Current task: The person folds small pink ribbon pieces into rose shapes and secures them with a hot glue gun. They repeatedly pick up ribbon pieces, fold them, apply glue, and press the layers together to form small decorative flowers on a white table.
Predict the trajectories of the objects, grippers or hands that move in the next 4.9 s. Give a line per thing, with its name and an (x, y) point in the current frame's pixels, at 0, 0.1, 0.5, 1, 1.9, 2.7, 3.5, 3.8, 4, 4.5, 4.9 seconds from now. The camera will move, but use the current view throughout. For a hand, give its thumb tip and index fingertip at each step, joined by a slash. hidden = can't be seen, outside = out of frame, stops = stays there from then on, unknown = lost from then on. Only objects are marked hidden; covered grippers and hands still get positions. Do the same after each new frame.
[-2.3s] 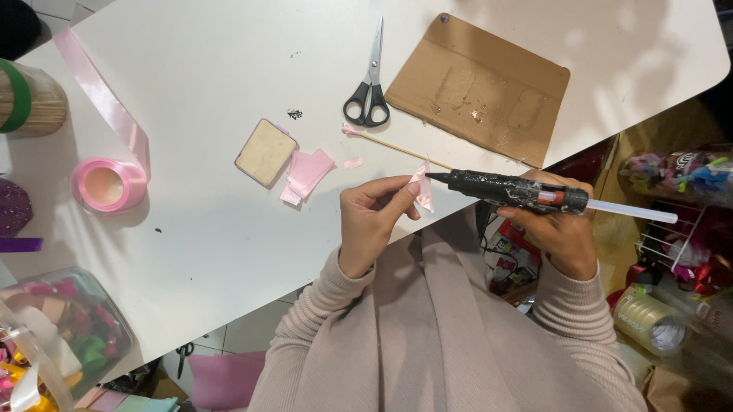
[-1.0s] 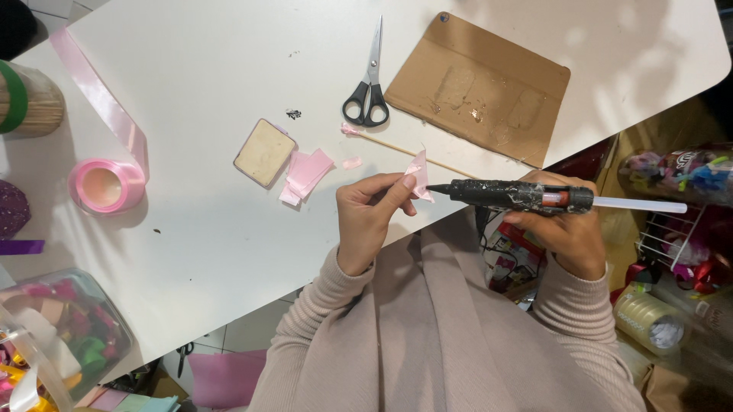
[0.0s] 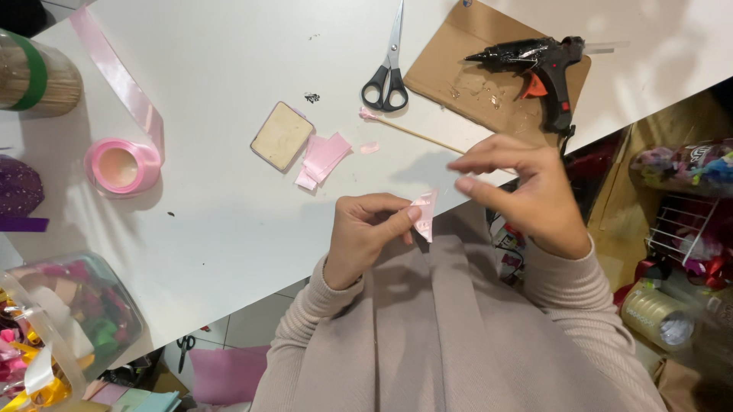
folded pink ribbon petal: (425, 215) (426, 223) (427, 233) (420, 227) (425, 224) (431, 215) (419, 189) stops
left hand: (419, 212)/(420, 217) (422, 219)/(425, 216) (427, 225)/(432, 222) (417, 210)/(425, 209) (423, 213)/(434, 208) (426, 220)/(432, 216) (414, 199)/(417, 200) (418, 199)/(418, 200) (416, 197)/(415, 203) (412, 198)/(413, 200) (411, 202)/(412, 204)
right hand: (453, 180)/(450, 165) (432, 206)/(432, 191) (430, 207)/(437, 214) (428, 210)/(428, 211) (430, 207)/(430, 209) (442, 200)/(442, 203) (429, 201)/(431, 213) (426, 199)/(428, 208) (423, 196)/(425, 198) (416, 195)/(428, 187) (411, 200)/(419, 183)

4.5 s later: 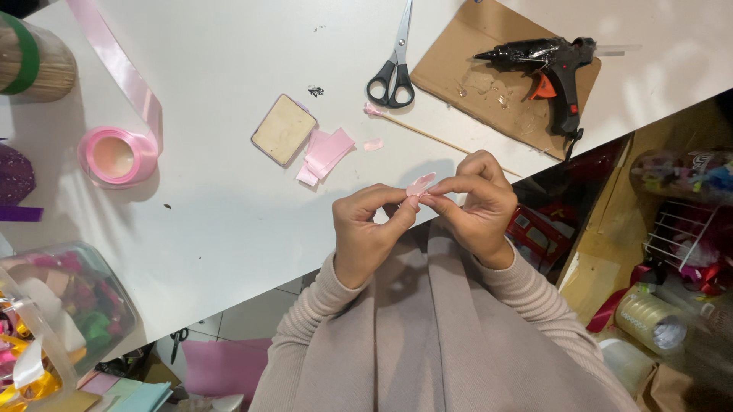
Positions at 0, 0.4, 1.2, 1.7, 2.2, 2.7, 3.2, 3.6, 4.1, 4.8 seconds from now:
black hot glue gun: (554, 63) (554, 63) (554, 63) (554, 63) (554, 63) (554, 63) (554, 63) (554, 63) (554, 62) (588, 131)
folded pink ribbon petal: (420, 188) (421, 190) (416, 189) (424, 187) (426, 190) (427, 191) (450, 181) (432, 184) (415, 161) (423, 170)
left hand: (418, 198)/(419, 200) (416, 202)/(417, 204) (414, 198)/(407, 202) (425, 206)/(418, 195) (420, 197)/(419, 200) (422, 196)/(417, 201) (402, 188)/(407, 192) (425, 186)/(422, 178) (405, 163)/(408, 158) (415, 169)/(420, 161)
right hand: (422, 195)/(434, 188) (416, 200)/(425, 183) (436, 197)/(426, 175) (431, 190)/(429, 190) (437, 185)/(435, 186) (436, 201)/(430, 185) (454, 190)/(461, 186) (444, 192)/(447, 194) (551, 96)/(568, 95) (566, 165)/(577, 134)

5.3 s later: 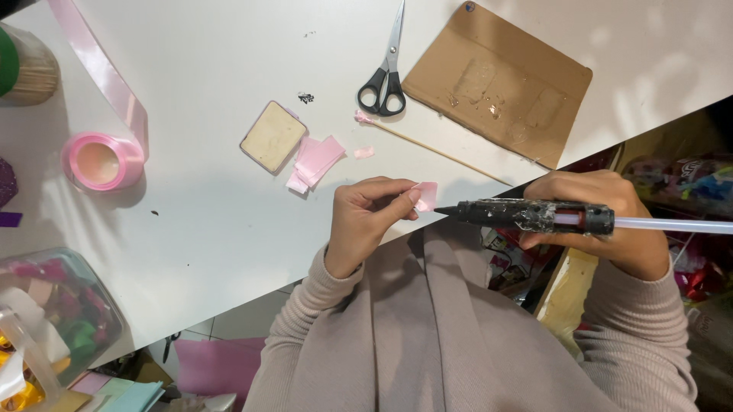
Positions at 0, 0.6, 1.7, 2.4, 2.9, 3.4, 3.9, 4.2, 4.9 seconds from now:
black hot glue gun: (533, 216) (531, 209) (551, 96) (529, 77) stops
folded pink ribbon petal: (425, 196) (426, 196) (391, 188) (348, 185) (350, 189) (376, 210) (397, 237) (404, 238) (407, 236)
wooden skewer with pink ribbon rose: (431, 149) (431, 149) (431, 149) (431, 149) (416, 155) (423, 214) (435, 232) (422, 239) (415, 235)
left hand: (418, 194)/(422, 188) (419, 194)/(425, 189) (383, 185)/(387, 177) (341, 185)/(341, 178) (343, 191)/(344, 183) (370, 208)/(372, 199) (393, 236)/(397, 224) (396, 240)/(400, 227) (401, 235)/(406, 220)
right hand: (519, 244)/(529, 209) (518, 239)/(531, 204) (546, 103)/(539, 120) (447, 140)/(439, 129) (393, 150)/(392, 148) (418, 216)/(418, 211) (425, 237)/(428, 208) (419, 241)/(415, 220) (418, 240)/(409, 227)

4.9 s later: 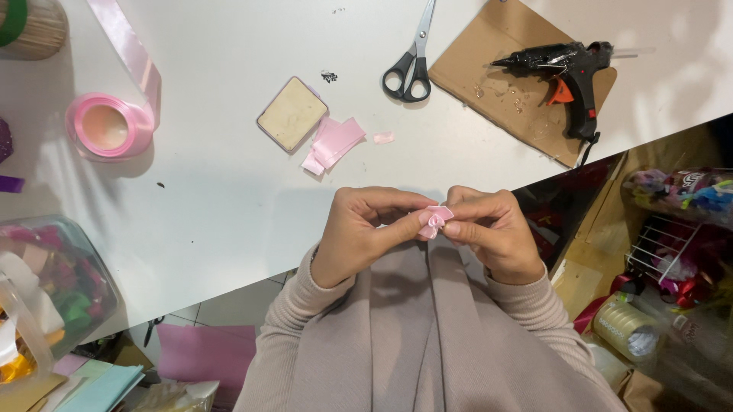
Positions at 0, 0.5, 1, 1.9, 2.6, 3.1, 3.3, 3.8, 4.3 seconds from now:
folded pink ribbon petal: (435, 220) (437, 203) (440, 204) (449, 213) (441, 209) (437, 204) (438, 207) (443, 212) hidden
wooden skewer with pink ribbon rose: (436, 222) (438, 204) (438, 205) (441, 213) (440, 210) (436, 205) (438, 207) (442, 212) (451, 237)
left hand: (432, 218)/(438, 203) (428, 229)/(428, 188) (442, 215)/(438, 198) (441, 221)/(434, 212) (444, 219)/(435, 210) (444, 218)/(434, 226) (453, 226)/(437, 225) (457, 228)/(439, 218) (449, 233)/(444, 231)
right hand: (444, 226)/(436, 211) (447, 215)/(437, 198) (448, 216)/(441, 201) (447, 226)/(449, 216) (438, 223)/(449, 219) (435, 216)/(445, 214) (438, 220)/(448, 217) (434, 225)/(444, 219) (433, 241)/(444, 248)

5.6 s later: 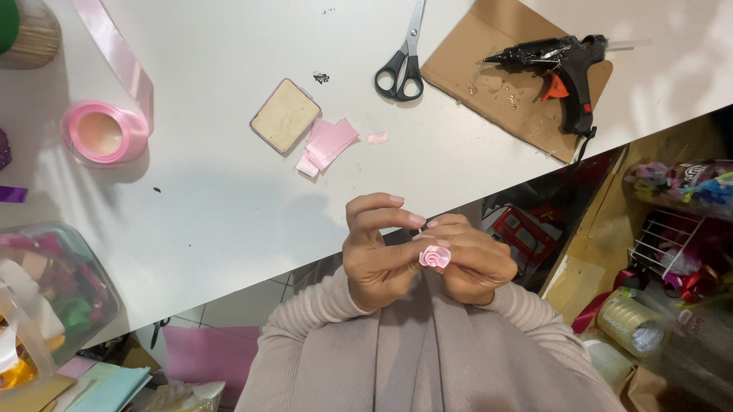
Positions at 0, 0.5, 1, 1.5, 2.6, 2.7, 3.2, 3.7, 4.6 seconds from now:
wooden skewer with pink ribbon rose: (434, 255) (443, 249) (437, 263) (442, 265) (451, 139) (451, 136) (480, 147) stops
rectangular pink ribbon piece: hidden hidden hidden hidden hidden hidden (321, 139) (384, 187) (428, 183)
left hand: (438, 259)/(438, 243) (446, 260)/(448, 235) (438, 263)/(459, 238) (445, 265)/(458, 238) (331, 162)/(324, 152) (325, 159)/(322, 153) (311, 150)/(298, 131) (370, 180)/(375, 183) (424, 189)/(422, 180)
right hand: (425, 259)/(432, 257) (432, 255)/(441, 259) (436, 250)/(443, 262) (437, 252)/(445, 264) (442, 137)/(444, 133) (442, 136)/(444, 124) (405, 156)/(405, 142) (386, 182)/(385, 174) (562, 102)/(577, 109)

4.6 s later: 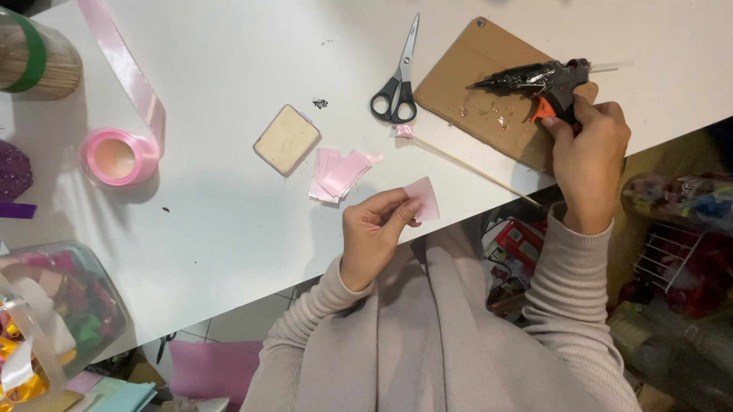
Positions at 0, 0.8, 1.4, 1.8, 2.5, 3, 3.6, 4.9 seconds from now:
black hot glue gun: (549, 85) (571, 209) (547, 233) (543, 230) (555, 249) (536, 259) (530, 254) (550, 98)
rectangular pink ribbon piece: (421, 200) (441, 213) (446, 218) (445, 221) (439, 215) (433, 212) (432, 211) (434, 225)
left hand: (417, 206)/(416, 197) (435, 213)/(433, 220) (441, 222)/(438, 225) (440, 224)/(436, 228) (433, 219)/(431, 222) (429, 216)/(425, 231) (427, 213)/(424, 229) (429, 226)/(424, 234)
right hand: (551, 120)/(566, 126) (545, 211)/(555, 205) (520, 244)/(533, 230) (518, 244)/(530, 228) (535, 265)/(536, 239) (521, 281)/(528, 260) (518, 277)/(524, 255) (554, 117)/(566, 114)

